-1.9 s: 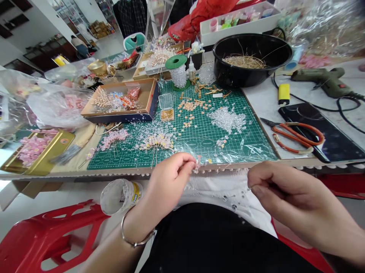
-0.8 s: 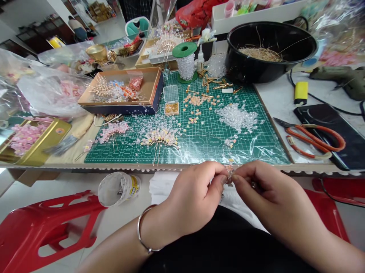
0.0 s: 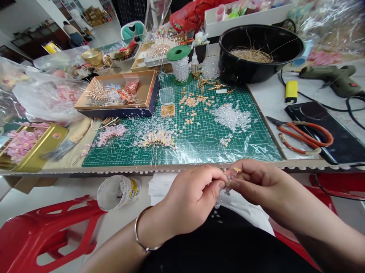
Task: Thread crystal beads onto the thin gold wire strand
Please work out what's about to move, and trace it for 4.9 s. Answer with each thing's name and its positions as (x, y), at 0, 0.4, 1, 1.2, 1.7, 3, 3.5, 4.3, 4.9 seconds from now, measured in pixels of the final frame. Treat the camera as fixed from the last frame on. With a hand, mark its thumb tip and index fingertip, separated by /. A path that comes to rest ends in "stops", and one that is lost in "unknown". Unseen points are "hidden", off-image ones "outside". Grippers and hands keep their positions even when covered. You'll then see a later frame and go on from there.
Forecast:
crystal-beaded gold wire ornament: (229, 179) (230, 181) (228, 182) (229, 173) (228, 163) (223, 197) (218, 218) (227, 193) (220, 170)
left hand: (223, 182)/(228, 189) (230, 182)/(220, 185) (228, 182)/(221, 185) (225, 174)/(218, 179) (215, 198)/(221, 201) (210, 174)/(214, 154) (224, 191)/(215, 196) (231, 210)/(229, 206) (231, 231)/(231, 240)
right hand: (225, 179)/(227, 187) (225, 181)/(225, 188) (227, 180)/(227, 187) (231, 170)/(230, 177) (232, 161)/(230, 164) (226, 196)/(230, 207) (227, 203)/(229, 214) (238, 194)/(231, 195) (228, 168)/(227, 170)

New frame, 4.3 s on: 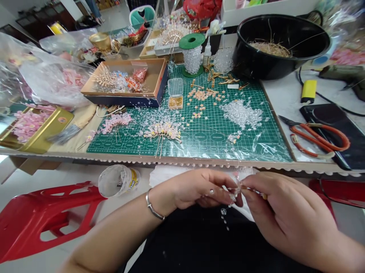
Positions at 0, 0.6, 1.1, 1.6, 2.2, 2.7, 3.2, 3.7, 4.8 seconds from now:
crystal-beaded gold wire ornament: (236, 188) (230, 164) (232, 183) (233, 178) (236, 185) (240, 194) (237, 196) (238, 173) (231, 180)
left hand: (240, 205)/(236, 201) (239, 224)/(238, 233) (227, 160)/(206, 164) (219, 192)/(240, 179) (232, 182)/(226, 184) (256, 198)/(243, 190) (261, 201)/(245, 190) (248, 177)/(233, 179) (227, 187)/(227, 198)
right hand: (248, 189)/(240, 190) (238, 164)/(236, 166) (242, 192)/(236, 193) (242, 191)/(233, 191) (245, 193)/(239, 191) (250, 193)/(255, 211) (248, 196)/(242, 201) (255, 175)/(240, 152) (226, 185)/(218, 167)

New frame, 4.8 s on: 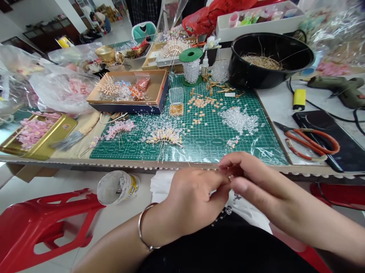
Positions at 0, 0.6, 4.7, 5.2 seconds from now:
left hand: (228, 189)/(228, 200) (225, 185)/(222, 200) (244, 219)/(236, 225) unknown
right hand: (227, 187)/(219, 170) (237, 194)/(224, 188) unknown

